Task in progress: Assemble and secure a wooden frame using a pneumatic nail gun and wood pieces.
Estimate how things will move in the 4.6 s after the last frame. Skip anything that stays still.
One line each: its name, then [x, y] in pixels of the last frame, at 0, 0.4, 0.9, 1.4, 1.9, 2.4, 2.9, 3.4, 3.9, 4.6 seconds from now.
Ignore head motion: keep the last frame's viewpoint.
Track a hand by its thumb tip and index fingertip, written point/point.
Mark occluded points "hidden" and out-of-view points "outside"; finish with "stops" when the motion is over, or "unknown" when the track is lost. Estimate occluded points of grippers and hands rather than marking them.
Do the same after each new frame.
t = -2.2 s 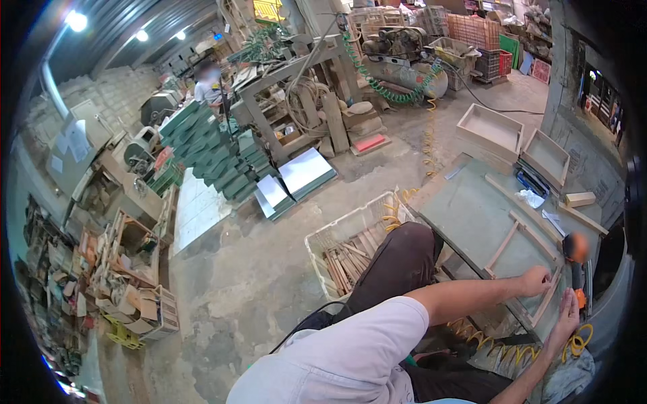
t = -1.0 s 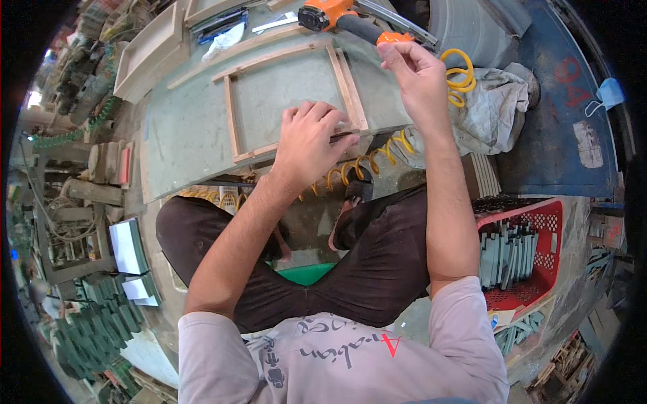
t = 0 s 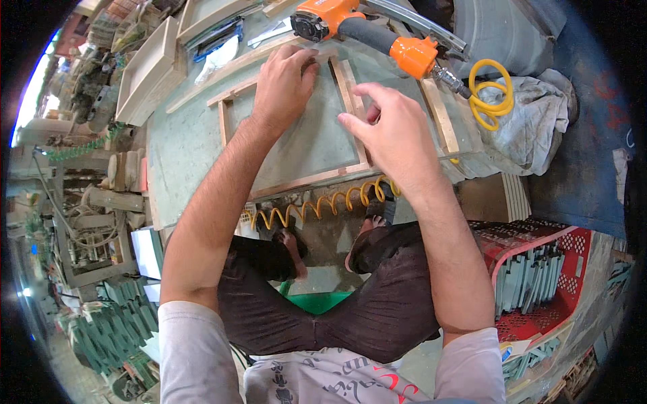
rectangular wooden frame: [295, 126] [297, 125] [297, 124] [297, 124] [291, 126] [297, 128] [298, 131] [307, 135] [300, 132] [298, 122]
left hand: [314, 67]/[313, 52] [315, 64]/[323, 51] [313, 63]/[323, 51] [317, 65]/[329, 52] [267, 80]/[272, 66] [219, 113]/[223, 102] [223, 117]/[225, 105] [222, 120]/[226, 105] [223, 119]/[226, 106] [310, 153]/[310, 129]
right hand: [346, 117]/[362, 98] [350, 121]/[351, 96] [351, 119]/[352, 96] [353, 121]/[353, 99] [353, 106]/[362, 92] [365, 64]/[366, 58] [357, 65]/[358, 59] unknown

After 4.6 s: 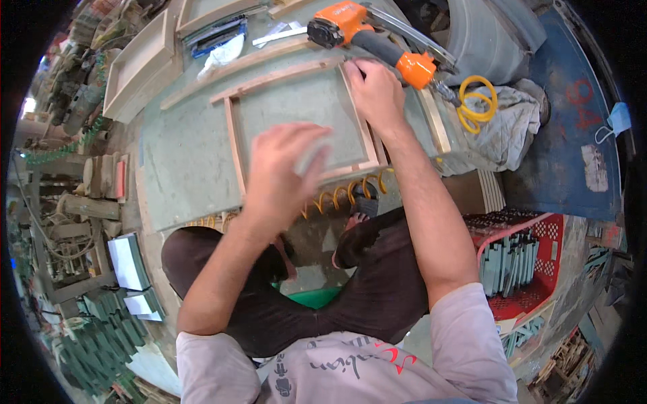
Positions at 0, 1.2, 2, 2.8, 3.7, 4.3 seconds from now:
left hand: [323, 152]/[324, 129] [363, 172]/[371, 162] [368, 168]/[375, 159] [329, 138]/[330, 119] [239, 167]/[236, 163] [257, 204]/[250, 188]
right hand: [348, 66]/[351, 68] [356, 91]/[358, 74] [355, 95]/[354, 82] [363, 93]/[362, 79] [344, 90]/[342, 83] [259, 180]/[268, 172]

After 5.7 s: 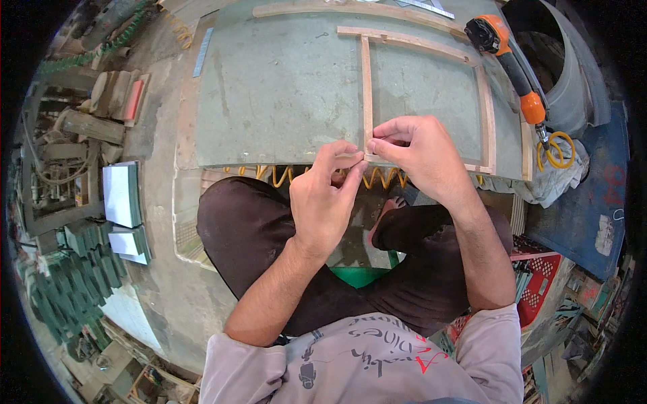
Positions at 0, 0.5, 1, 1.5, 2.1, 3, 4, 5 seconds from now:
left hand: [358, 166]/[347, 147] [361, 166]/[352, 152] [360, 165]/[352, 152] [360, 163]/[351, 152] [359, 161]/[349, 148] [370, 154]/[358, 146] [379, 145]/[368, 136] [358, 151]/[346, 137]
right hand: [372, 143]/[376, 136] [372, 143]/[376, 136] [370, 145]/[379, 136] [371, 146]/[377, 137] [368, 147]/[376, 138] [415, 111]/[414, 123] [426, 102]/[421, 103] [362, 138]/[373, 137]

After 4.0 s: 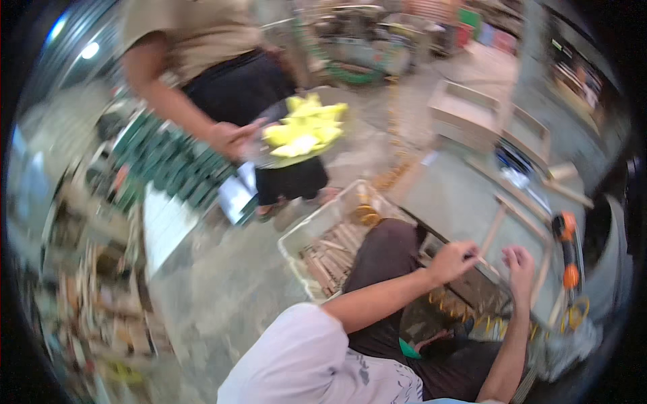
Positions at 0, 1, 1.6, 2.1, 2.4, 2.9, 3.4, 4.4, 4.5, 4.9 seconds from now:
orange pneumatic nail gun: [567, 244] [567, 244] [567, 244] [567, 244] [567, 244] [567, 244] [567, 244] [558, 234] [559, 234] [570, 245]
left hand: [476, 259]/[473, 253] [466, 256]/[465, 245] [464, 257]/[463, 248] [464, 259]/[462, 248] [464, 259]/[463, 247] [464, 258]/[464, 249] [461, 261]/[471, 254] [452, 280]/[450, 275] [447, 278]/[446, 275] [442, 280]/[439, 276]
right hand: [509, 249]/[506, 250] [471, 251]/[474, 257] [475, 249]/[475, 256] [473, 253]/[473, 258] [471, 254]/[474, 258] [476, 251]/[475, 257] [479, 248]/[478, 254] [549, 260]/[565, 244] [551, 259]/[566, 242] [566, 274]/[585, 245]

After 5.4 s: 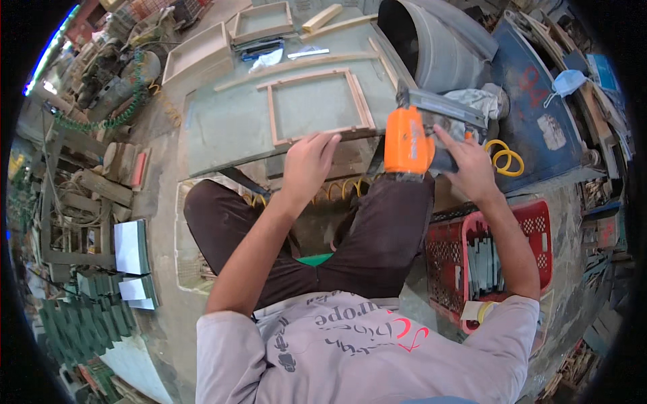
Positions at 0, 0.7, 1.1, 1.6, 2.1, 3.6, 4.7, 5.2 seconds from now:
orange pneumatic nail gun: [425, 139] [398, 179] [397, 176] [397, 174] [397, 174] [397, 174] [397, 174] [399, 182]
left hand: [338, 142]/[332, 139] [360, 135]/[365, 128] stops
right hand: [444, 170]/[436, 126] [427, 192]/[405, 167] [428, 191]/[405, 163] [428, 189]/[404, 162] [427, 189]/[404, 162] [426, 188]/[406, 163] [428, 186]/[407, 164] [431, 194]/[408, 170]

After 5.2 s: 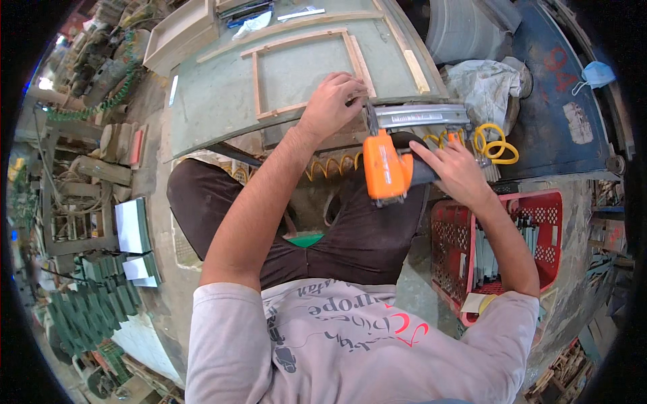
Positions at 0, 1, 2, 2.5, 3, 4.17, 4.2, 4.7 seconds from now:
orange pneumatic nail gun: [402, 155] [388, 198] [382, 200] stops
rectangular wooden frame: [306, 73] [309, 69] [309, 69] [314, 72] [313, 72] [317, 88] [316, 87] [310, 85]
left hand: [360, 100]/[363, 89] [305, 71]/[311, 57] [267, 131]/[263, 112] [275, 130]/[264, 112] [275, 128]/[263, 115] [249, 70]/[250, 60] stops
right hand: [439, 171]/[413, 142] [420, 221]/[399, 187] [315, 139]/[314, 120] [278, 110]/[292, 113] [278, 115]/[290, 117] [370, 32]/[368, 32] [370, 32]/[367, 31] [362, 36]/[358, 34]

